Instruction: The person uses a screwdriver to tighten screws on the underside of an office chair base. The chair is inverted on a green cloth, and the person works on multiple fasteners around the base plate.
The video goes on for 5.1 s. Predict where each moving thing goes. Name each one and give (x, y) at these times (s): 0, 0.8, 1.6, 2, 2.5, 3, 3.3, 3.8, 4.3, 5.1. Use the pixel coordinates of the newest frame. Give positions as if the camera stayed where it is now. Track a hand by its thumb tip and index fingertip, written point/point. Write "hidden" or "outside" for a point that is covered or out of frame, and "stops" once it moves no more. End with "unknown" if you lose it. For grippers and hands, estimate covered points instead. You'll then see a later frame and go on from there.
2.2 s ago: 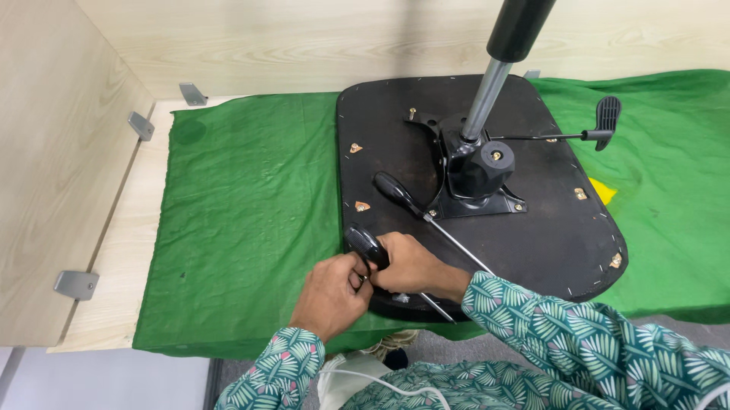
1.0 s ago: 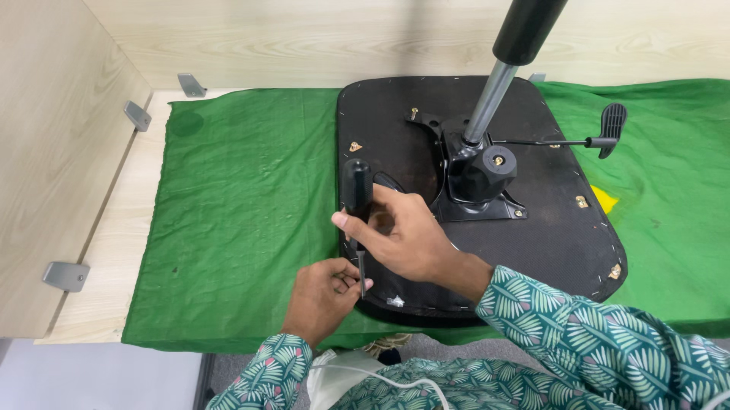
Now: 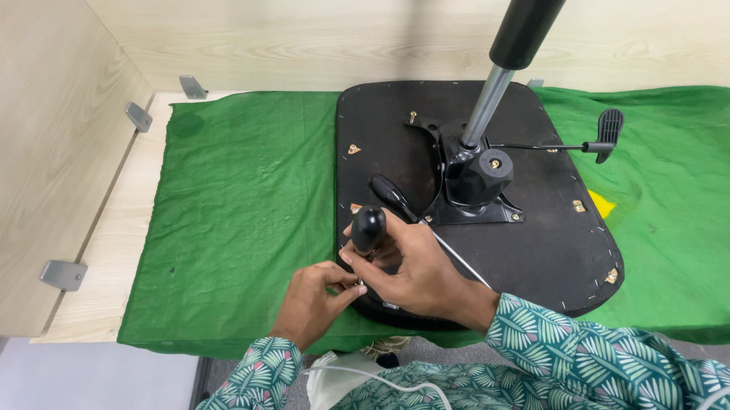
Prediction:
short black-handled screwdriver: (366, 244) (357, 249) (377, 271) (378, 264) (376, 236) (369, 235) (365, 240) (339, 241) (374, 221) (382, 266)
right hand: (348, 262)/(350, 237) (342, 271)/(347, 249) (365, 284)/(368, 276) (364, 281)/(369, 276) (360, 248)/(358, 243) (342, 245)/(353, 246) (335, 248)/(345, 249) (331, 264)/(329, 230) (352, 237)/(360, 229) (364, 273)/(365, 275)

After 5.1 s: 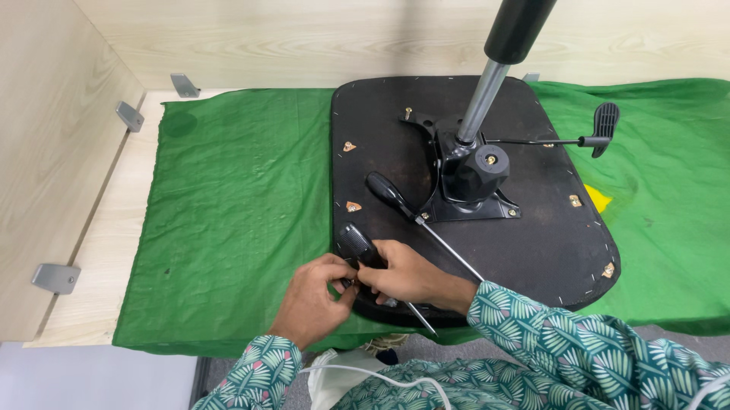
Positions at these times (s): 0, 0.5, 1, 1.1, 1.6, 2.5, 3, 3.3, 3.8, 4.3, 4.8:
short black-handled screwdriver: (378, 263) (359, 229) (363, 234) (362, 234) (354, 245) (353, 238) (352, 241) (344, 250) (356, 250) (366, 230) (381, 258)
right hand: (359, 270)/(360, 272) (340, 244)/(346, 230) (345, 252)/(348, 237) (345, 251)/(348, 235) (347, 266)/(341, 234) (343, 260)/(342, 248) (334, 262)/(339, 247) (334, 274)/(337, 236) (335, 268)/(342, 257) (357, 256)/(348, 236) (365, 276)/(371, 268)

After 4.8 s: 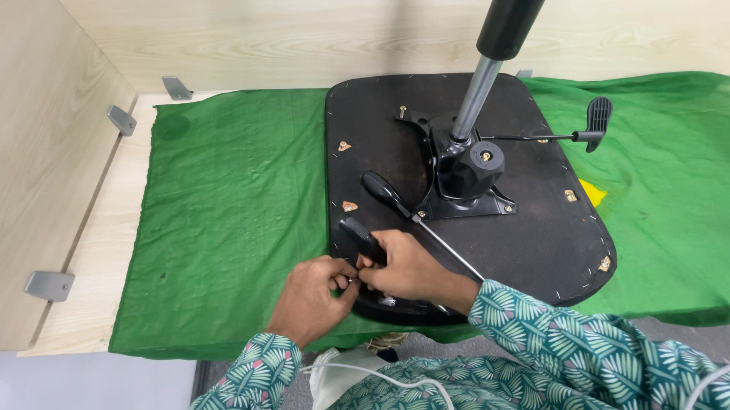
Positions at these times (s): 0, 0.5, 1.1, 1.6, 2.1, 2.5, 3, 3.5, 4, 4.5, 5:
short black-handled screwdriver: (379, 257) (380, 267) (355, 229) (350, 240) (350, 241) (342, 244) (354, 234) (349, 247) (348, 252) (363, 235) (381, 234)
right hand: (364, 276)/(369, 268) (365, 280)/(368, 274) (336, 240)/(343, 238) (330, 260)/(342, 250) (330, 264)/(341, 249) (334, 269)/(334, 241) (332, 262)/(343, 246) (342, 273)/(330, 255) (332, 279)/(337, 253) (354, 261)/(341, 244) (359, 253)/(371, 247)

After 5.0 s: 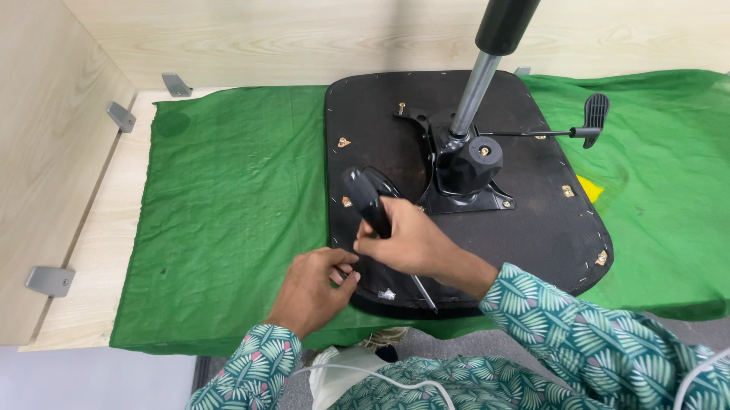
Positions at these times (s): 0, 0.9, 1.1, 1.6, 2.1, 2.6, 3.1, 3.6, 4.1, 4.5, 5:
short black-handled screwdriver: (381, 228) (379, 266) (379, 266) (381, 215) (409, 229) (445, 206) (409, 238) (401, 240) stops
long black-handled screwdriver: (416, 215) (416, 215) (416, 215) (416, 215) (416, 215) (416, 215) (416, 215) (419, 215) (420, 208) (376, 184) (351, 204)
right hand: (359, 247)/(371, 241) (366, 279)/(371, 271) (365, 280)/(371, 273) (343, 224)/(353, 227) (341, 243)/(350, 236) (355, 232)/(354, 183) (378, 247)/(377, 216) (386, 211)/(399, 192) (398, 200)/(403, 187) (370, 159)/(381, 150) (346, 208)/(356, 170)

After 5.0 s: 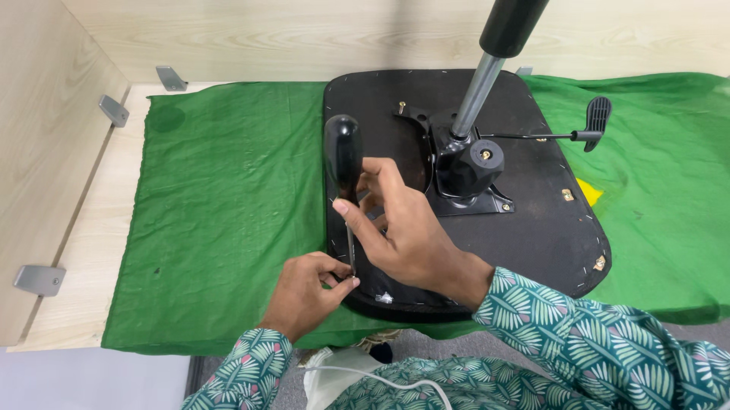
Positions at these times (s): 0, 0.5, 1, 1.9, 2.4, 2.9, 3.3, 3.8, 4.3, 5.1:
long black-handled screwdriver: (348, 205) (357, 219) (353, 227) (395, 229) (380, 235) (382, 187) (389, 205) (380, 212) (369, 220) (381, 235)
right hand: (343, 208)/(354, 169) (349, 228)/(362, 185) (335, 239)/(347, 212) (366, 235)/(380, 226) (345, 225)/(359, 235) (367, 171)/(363, 175) (378, 180)/(370, 183) (374, 218)/(365, 195) (349, 236)/(355, 204) (360, 242)/(363, 227)

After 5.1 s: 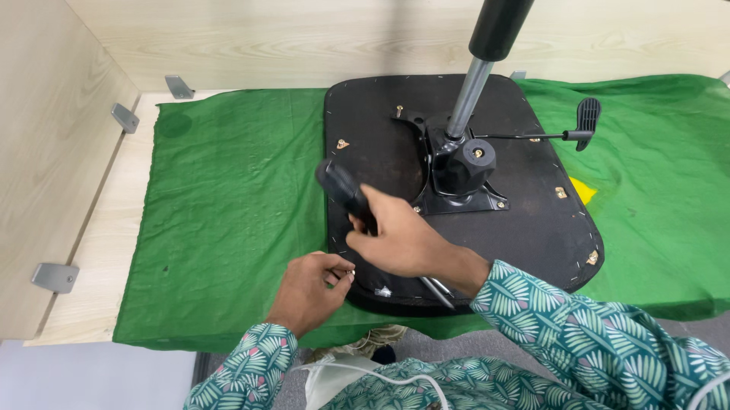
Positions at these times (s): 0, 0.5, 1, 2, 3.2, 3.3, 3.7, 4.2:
long black-handled screwdriver: (376, 231) (377, 271) (382, 270) (371, 238) (345, 219) (344, 222) (349, 223) (357, 228)
right hand: (357, 239)/(360, 224) (359, 273)/(358, 264) (367, 278)/(357, 261) (349, 236)/(350, 235) (330, 233)/(342, 199) (330, 239)/(340, 202) (337, 242)/(328, 224) (337, 246)/(345, 214)

